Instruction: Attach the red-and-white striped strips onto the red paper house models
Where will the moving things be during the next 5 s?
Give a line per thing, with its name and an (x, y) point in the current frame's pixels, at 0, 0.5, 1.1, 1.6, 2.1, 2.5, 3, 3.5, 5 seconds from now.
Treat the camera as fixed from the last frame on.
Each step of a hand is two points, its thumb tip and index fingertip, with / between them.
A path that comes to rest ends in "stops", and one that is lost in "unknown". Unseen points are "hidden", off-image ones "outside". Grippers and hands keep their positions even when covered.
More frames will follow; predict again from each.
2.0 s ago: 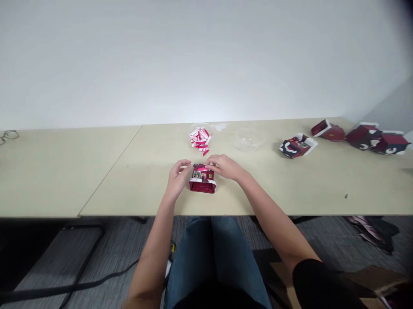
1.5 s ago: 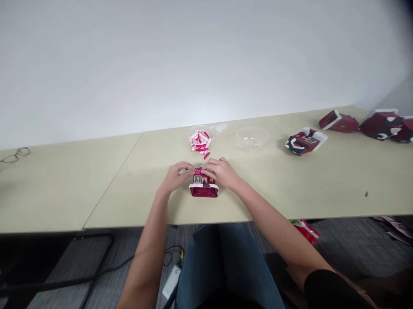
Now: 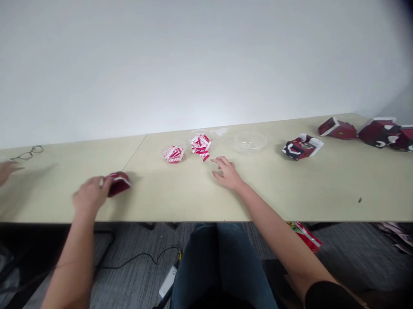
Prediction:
red paper house model: (117, 184) (53, 168) (53, 168) hidden hidden hidden hidden hidden hidden
red paper house model: (302, 148) (302, 148) (302, 148) (302, 148) (277, 151) (243, 154) (204, 180) stops
empty clear plastic bowl: (250, 142) (249, 142) (127, 178) hidden hidden hidden hidden hidden hidden
clear bowl of striped strips: (173, 154) (173, 154) (173, 154) (173, 154) (172, 153) (173, 152) (177, 144) stops
red-and-white striped strip: (206, 158) (206, 158) (206, 158) (206, 158) (206, 158) (206, 158) (206, 158) (207, 158) (199, 169)
left hand: (112, 181)/(105, 180) (166, 173)/(160, 162) (123, 188)/(114, 180) (134, 179)/(106, 164) (193, 165)/(180, 149) (179, 155)/(170, 152) (188, 160)/(185, 152) (196, 162)/(198, 162) (195, 170)/(192, 173)
right hand: (214, 173)/(211, 161) (250, 153)/(248, 152) (248, 202)/(253, 180) (293, 170)/(313, 156) (289, 145)/(301, 143) (250, 154)/(247, 152) (216, 160)/(209, 156) (205, 162)/(204, 161) (211, 168)/(201, 173)

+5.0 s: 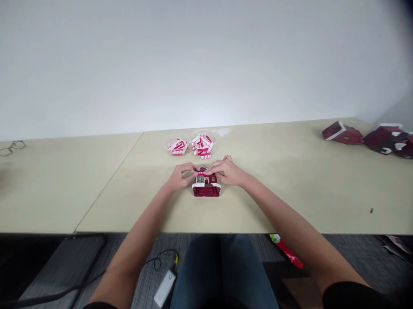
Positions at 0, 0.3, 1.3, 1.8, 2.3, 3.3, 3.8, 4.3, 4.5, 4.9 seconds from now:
red paper house model: (342, 134) (342, 134) (342, 134) (342, 134) (308, 140) (243, 152) (223, 167) (215, 165) (204, 166) (207, 168)
red paper house model: (385, 140) (385, 140) (385, 140) (385, 140) (346, 146) (287, 157) stops
red paper house model: (408, 147) (408, 147) (408, 147) (408, 139) (370, 149) (299, 170) stops
red paper house model: outside outside outside outside outside outside (363, 163) (333, 164) stops
right hand: (215, 173)/(204, 177) (218, 175)/(204, 176) (388, 171)/(388, 165) (386, 126)/(411, 126) unknown

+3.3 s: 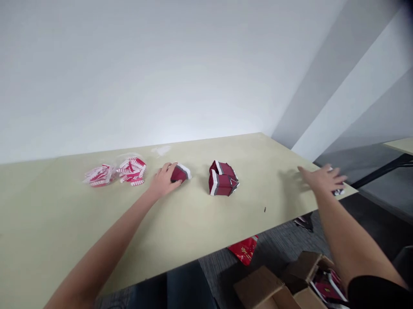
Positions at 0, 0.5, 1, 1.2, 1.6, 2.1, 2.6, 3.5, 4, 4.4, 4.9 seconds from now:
red paper house model: (179, 174) (160, 194) (147, 195) (135, 197) (141, 199) (141, 204) (146, 204) (146, 205) (141, 207) (141, 208) (140, 211)
red paper house model: (333, 186) (260, 174) (243, 178) stops
red-and-white striped strip: hidden hidden hidden hidden hidden (135, 186) (136, 189) (136, 190) (122, 196) (123, 201) (124, 209)
left hand: (180, 180)/(177, 164) (158, 211)/(148, 183) (131, 205)/(125, 184) (108, 191)/(113, 183) (114, 199)/(122, 190) (120, 207)/(122, 193) (122, 212)/(125, 194) (121, 213)/(123, 193) (117, 209)/(122, 195) (117, 206)/(123, 202) (120, 206)/(127, 202)
right hand: (296, 166)/(323, 164) (258, 171)/(275, 160) (145, 220)/(140, 184) (125, 212)/(132, 186) (132, 198)/(137, 193) (141, 185)/(141, 183) (140, 189)/(142, 188) (149, 194)/(143, 194) (124, 198)/(130, 194) (123, 203)/(125, 201) (119, 212)/(121, 209)

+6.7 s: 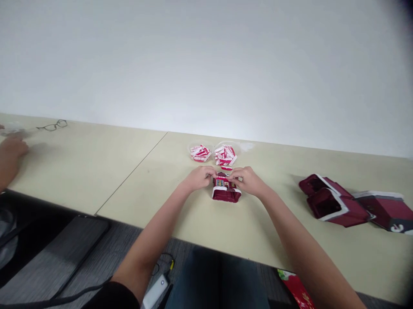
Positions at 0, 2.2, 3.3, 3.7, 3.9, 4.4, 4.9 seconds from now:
red paper house model: (338, 207) (384, 215) (257, 193) (241, 193) (235, 190) (237, 197) (241, 195)
red-and-white striped strip: hidden hidden (227, 167) (227, 167) (224, 166) (242, 174) (230, 183)
left hand: (208, 178)/(215, 180) (341, 217)/(325, 185) (240, 202)/(252, 194) (237, 201)/(237, 191) (230, 191)/(229, 188) (228, 182)/(228, 177) (229, 186)/(228, 179)

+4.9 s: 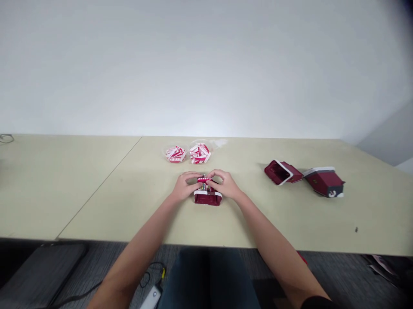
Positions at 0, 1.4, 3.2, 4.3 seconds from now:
red paper house model: (283, 173) (283, 173) (264, 173) (195, 182)
red paper house model: (208, 191) (208, 190) (49, 154) hidden
left hand: (203, 183)/(203, 177) (201, 181)/(198, 182) (202, 173)/(201, 163) (190, 183)/(190, 171)
right hand: (207, 181)/(207, 180) (210, 182)/(209, 185) (271, 172)/(268, 166) (193, 155)/(191, 153)

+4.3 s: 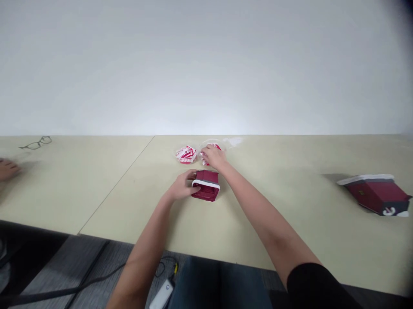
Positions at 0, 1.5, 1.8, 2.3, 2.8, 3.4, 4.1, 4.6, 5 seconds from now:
red paper house model: (206, 185) (254, 209) (249, 200) (246, 197) (245, 196) (239, 206) (64, 176) (26, 174) hidden
red paper house model: (378, 195) (378, 195) (378, 195) (378, 195) (378, 195) (378, 195) (378, 194) (292, 184) (215, 181)
red-and-white striped strip: hidden (252, 160) (235, 181) (232, 183) (232, 184) hidden hidden hidden hidden
left hand: (200, 187)/(200, 173) (244, 210)/(257, 195) (228, 178)/(224, 173) (230, 183)/(226, 184) (223, 184)/(227, 185) (245, 208)/(238, 197) (111, 176)/(112, 164) (212, 194)/(212, 173) (216, 192)/(213, 172)
right hand: (204, 155)/(202, 154) (249, 165)/(249, 164) (238, 187)/(238, 186) (236, 186)/(237, 189) (241, 186)/(241, 191) (279, 206)/(273, 195) (363, 201)/outside (278, 192)/(301, 175) (224, 180)/(229, 162)

